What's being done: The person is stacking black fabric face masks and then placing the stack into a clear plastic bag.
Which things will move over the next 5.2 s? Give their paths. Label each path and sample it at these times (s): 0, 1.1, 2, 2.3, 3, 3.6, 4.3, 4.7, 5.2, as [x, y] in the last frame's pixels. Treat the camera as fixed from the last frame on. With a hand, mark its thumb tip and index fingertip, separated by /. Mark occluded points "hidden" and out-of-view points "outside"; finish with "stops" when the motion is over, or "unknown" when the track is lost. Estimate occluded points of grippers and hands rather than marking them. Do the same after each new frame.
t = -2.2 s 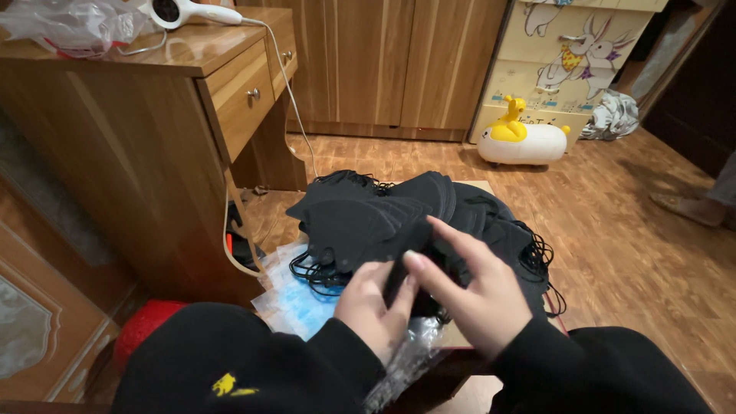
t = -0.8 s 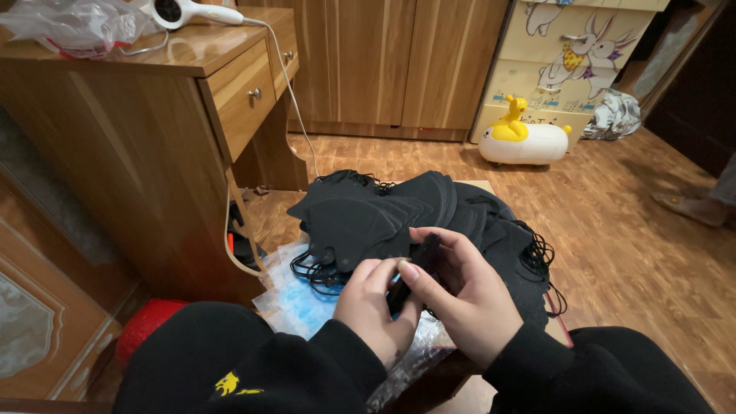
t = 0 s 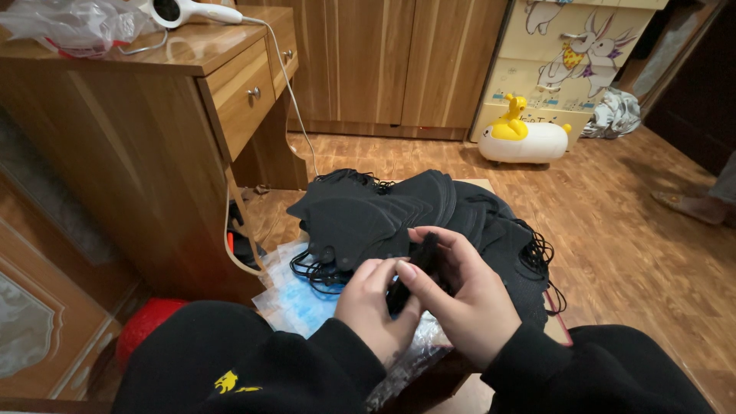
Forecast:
stack of black face masks: [414, 276] [400, 271] [408, 281] [408, 282] [406, 286] [402, 277] [393, 271] stops
black face mask: [517, 285] [499, 276] [421, 279] [417, 282] [411, 286] hidden hidden hidden hidden
black face mask: hidden hidden hidden hidden hidden hidden [494, 291] [500, 279] [505, 264]
left hand: [417, 292]/[413, 264] [389, 247]/[399, 267] [384, 240]/[413, 273] [361, 239]/[423, 265] [414, 267]/[420, 276] [393, 253]/[401, 265] [385, 249]/[396, 265] stops
right hand: [407, 271]/[414, 235] [520, 240]/[522, 238] [439, 249]/[437, 253] [433, 250]/[435, 252] [424, 260]/[414, 243] [472, 280]/[467, 262] [510, 354]/[493, 268] [525, 321]/[504, 280] [535, 304]/[516, 289]

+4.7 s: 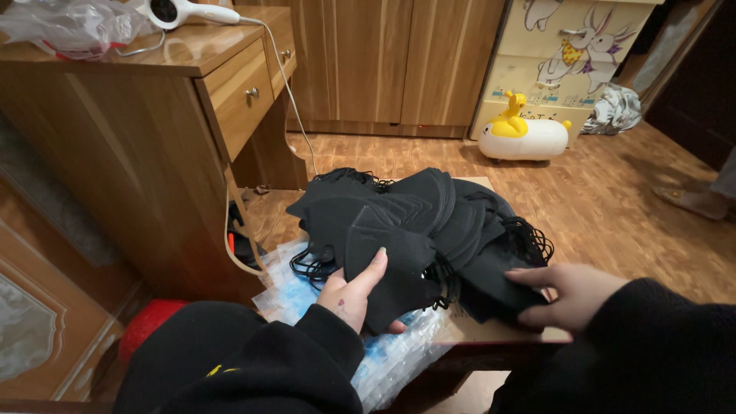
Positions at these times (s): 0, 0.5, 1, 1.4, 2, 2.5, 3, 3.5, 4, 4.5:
stack of black face masks: [393, 269] [395, 270] [396, 271] [405, 285] [407, 283] [407, 283] [412, 286] [395, 263] [379, 255] [375, 257]
black face mask: [501, 276] [507, 261] [471, 246] [414, 283] [414, 283] [412, 283] hidden hidden hidden hidden
black face mask: hidden hidden hidden hidden hidden hidden hidden hidden [491, 284] [506, 286]
left hand: [386, 250]/[396, 262] [387, 250]/[399, 262] [390, 250]/[407, 268] [365, 232]/[418, 268] [414, 265]/[419, 267] [409, 263]/[416, 270] [413, 264]/[412, 278] [377, 236]/[389, 263] [365, 228]/[372, 254] [362, 233]/[375, 250]
right hand: [527, 318]/[505, 277] [537, 300]/[517, 286] [497, 222]/[489, 206] [422, 249]/[428, 251] [420, 252]/[432, 248] [427, 254]/[423, 244] [393, 268]/[380, 238] [458, 263]/[454, 247] [484, 334]/[506, 261] [521, 274]/[512, 266]

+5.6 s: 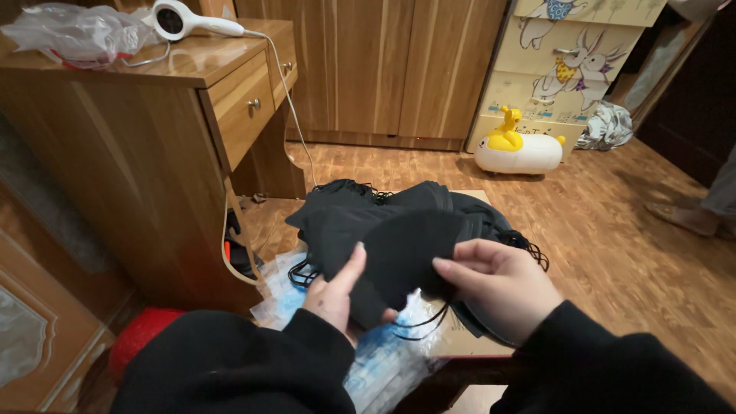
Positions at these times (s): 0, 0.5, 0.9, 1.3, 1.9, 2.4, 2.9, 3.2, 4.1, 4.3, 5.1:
stack of black face masks: [370, 276] [406, 286] [406, 288] [405, 289] [408, 297] [403, 287] [438, 292] [458, 278] [462, 283] [465, 284] [471, 285]
clear plastic bag: hidden hidden hidden hidden hidden hidden hidden [361, 340] [365, 357] [368, 343] [330, 277]
black face mask: [409, 255] [412, 286] [410, 288] [410, 289] hidden hidden hidden hidden hidden hidden hidden
left hand: [365, 240]/[378, 264] [400, 260]/[411, 281] [408, 271]/[415, 285] [413, 277]/[416, 290] [418, 279]/[422, 293] [400, 266]/[405, 281] [397, 265]/[404, 314] [328, 288]/[301, 292] [332, 309]/[335, 325] [353, 291]/[352, 303] [332, 254]/[341, 242]
right hand: [438, 267]/[441, 263] [429, 267]/[423, 249] [426, 268]/[418, 250] [425, 267]/[422, 253] [423, 274]/[419, 264] [463, 295]/[453, 274] [448, 265]/[434, 268] [471, 246]/[462, 250] [483, 249]/[469, 256] [487, 248]/[473, 256] [495, 252]/[462, 265]

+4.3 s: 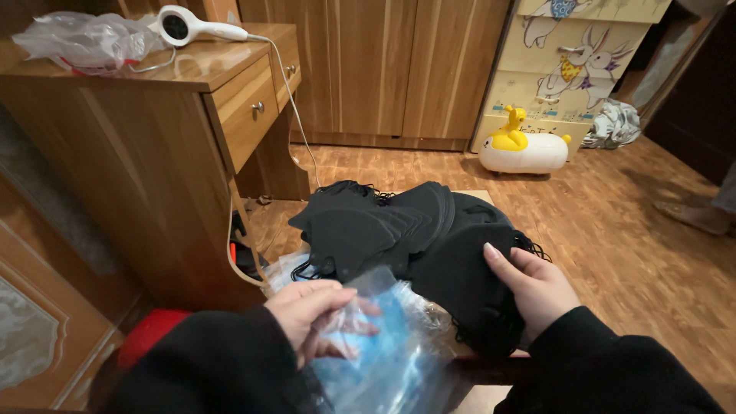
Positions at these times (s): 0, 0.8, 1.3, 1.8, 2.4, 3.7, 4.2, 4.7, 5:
stack of black face masks: [467, 283] [473, 284] [440, 294] [463, 308] [472, 307] [475, 303] [481, 284] [449, 306] [447, 316]
clear plastic bag: [370, 343] [332, 277] [380, 304] [386, 330] [388, 334] [389, 317] [358, 190] [396, 242] [387, 242]
left hand: [355, 291]/[354, 303] [334, 255]/[342, 243] [396, 323]/[411, 306] [355, 279]/[317, 240] [359, 283]/[368, 267] [347, 268]/[379, 298] [303, 196]/[332, 187] [403, 282]/[414, 254] [399, 284]/[409, 252]
right hand: [489, 248]/[474, 255] [496, 251]/[464, 264] [462, 265]/[443, 268] [468, 274]/[454, 280] [477, 275]/[462, 277] [482, 273]/[463, 275] [499, 252]/[483, 244] [438, 293]/[420, 256] [433, 298]/[422, 252]

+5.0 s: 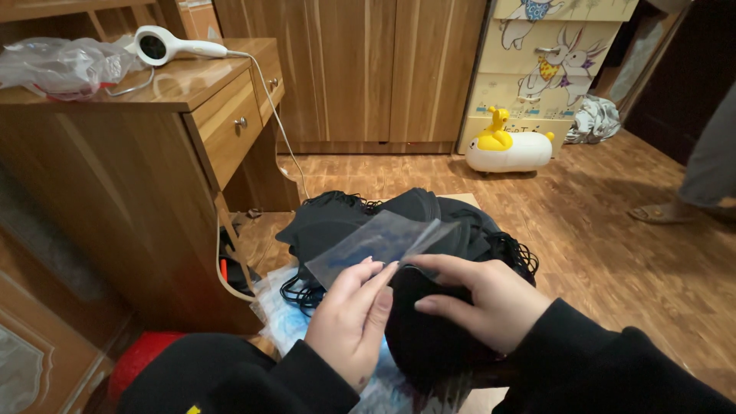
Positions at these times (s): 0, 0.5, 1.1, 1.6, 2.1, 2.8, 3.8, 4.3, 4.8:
stack of black face masks: [437, 324] [441, 327] [438, 298] [415, 271] [419, 279] [436, 276] [371, 249] [437, 277] [392, 265]
clear plastic bag: [375, 253] [375, 250] [388, 249] [386, 252] [431, 280] [459, 291] [375, 238] [438, 265] [387, 252]
left hand: [386, 296]/[395, 263] [399, 305]/[406, 265] [424, 319]/[430, 277] [416, 307]/[417, 266] [486, 360]/[497, 313] [362, 271]/[369, 270] [377, 274]/[376, 259] [366, 258]/[400, 270] [363, 273]/[354, 266]
right hand: [422, 307]/[409, 261] [427, 279]/[411, 281] [443, 253]/[437, 265] [418, 276]/[410, 270] [441, 272]/[443, 263] [451, 281]/[453, 260] [497, 237]/[446, 247] [461, 267]/[462, 250] [440, 295]/[441, 288]

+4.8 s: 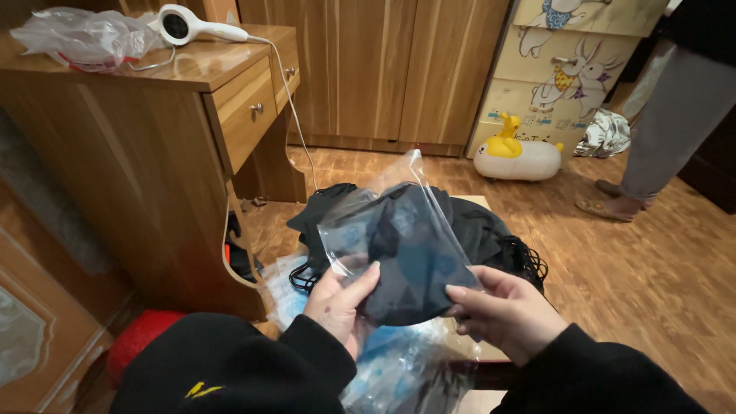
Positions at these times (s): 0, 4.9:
left hand: [376, 265]/[367, 258] [413, 312]/[413, 326]

